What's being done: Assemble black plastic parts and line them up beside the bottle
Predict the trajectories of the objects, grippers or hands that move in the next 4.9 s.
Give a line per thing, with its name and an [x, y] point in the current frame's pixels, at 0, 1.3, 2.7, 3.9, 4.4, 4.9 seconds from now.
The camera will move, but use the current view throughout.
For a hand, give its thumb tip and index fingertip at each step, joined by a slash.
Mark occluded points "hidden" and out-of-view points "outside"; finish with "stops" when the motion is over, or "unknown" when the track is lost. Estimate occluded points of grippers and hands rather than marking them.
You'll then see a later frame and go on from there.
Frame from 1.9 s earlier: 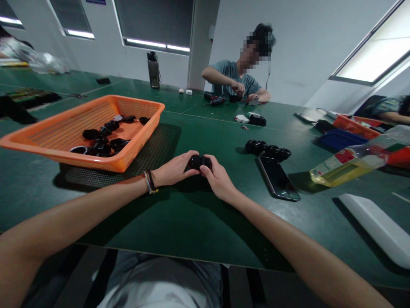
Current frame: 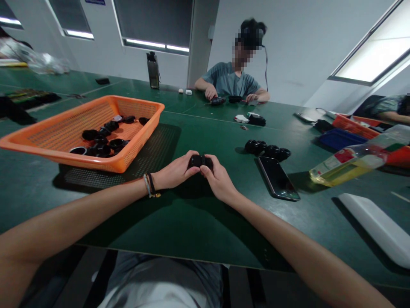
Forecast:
left hand: [201, 167]/[199, 160] [193, 155]/[197, 165] [194, 149]/[197, 164] [195, 153]/[199, 157] [203, 156]/[200, 163] [204, 162]/[202, 162]
right hand: [201, 164]/[201, 160] [210, 160]/[206, 167] [197, 170]/[198, 156] [200, 162]/[196, 160] [205, 165]/[203, 153] [205, 166]/[204, 156]

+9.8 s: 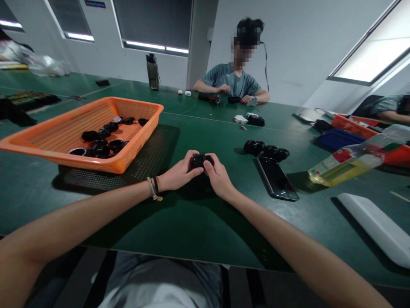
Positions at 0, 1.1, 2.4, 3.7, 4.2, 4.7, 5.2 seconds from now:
black plastic assembly: [201, 162] [202, 168] [203, 167] [202, 166] [206, 161] [278, 135] [302, 152]
left hand: [202, 168]/[200, 160] [207, 176]/[204, 175] [206, 176]/[204, 164] [205, 175]/[203, 166] [198, 169]/[199, 154] [198, 170]/[200, 161] [200, 176]/[202, 171]
right hand: [203, 161]/[200, 161] [213, 162]/[208, 167] [212, 157]/[209, 167] [209, 156]/[207, 166] [199, 168]/[198, 157] [277, 131]/[281, 133] [295, 148]/[306, 147]

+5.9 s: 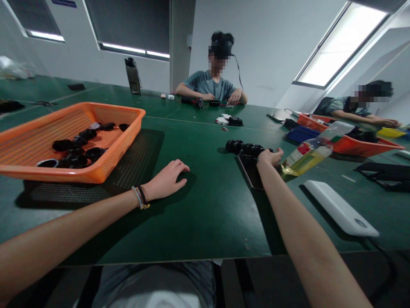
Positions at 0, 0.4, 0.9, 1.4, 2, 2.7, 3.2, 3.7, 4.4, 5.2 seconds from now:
black plastic assembly: [270, 153] [265, 153] [267, 151] [269, 153] [259, 151] stops
round black plastic part: hidden hidden hidden hidden hidden hidden [83, 154] [98, 125] [197, 152] [198, 159]
left hand: [187, 179]/[189, 174] [186, 180]/[189, 175] [187, 181]/[190, 177] [186, 180]/[190, 177] [187, 184]/[190, 183] unknown
right hand: [266, 152]/[274, 149] [269, 150]/[269, 149] [266, 154]/[268, 148] [267, 150]/[271, 142] [196, 168]/[185, 161] [190, 172]/[184, 171] [190, 172]/[184, 170] [190, 172]/[183, 170] [208, 153]/[204, 151] [208, 153]/[207, 147]

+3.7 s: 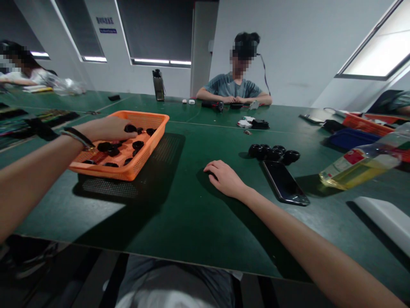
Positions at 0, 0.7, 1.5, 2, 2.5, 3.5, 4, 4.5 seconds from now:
round black plastic part: [131, 129] [217, 155] [218, 162] [216, 166] stops
left hand: [139, 136]/[126, 140] [226, 159]/[216, 157] [229, 169]/[219, 159] [200, 127]/[194, 125] [148, 138]/[140, 139] [145, 149]/[139, 146] unknown
right hand: [210, 175]/[203, 173] [229, 157]/[224, 154] [229, 157]/[228, 150] stops

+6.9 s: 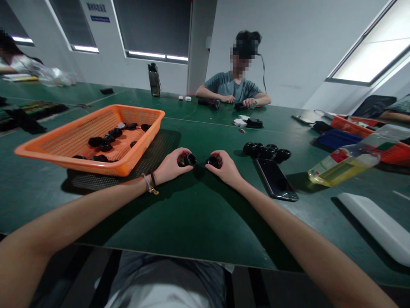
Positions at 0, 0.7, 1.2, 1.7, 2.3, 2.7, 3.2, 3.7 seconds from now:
round black plastic part: [213, 161] [211, 161] [205, 160] stops

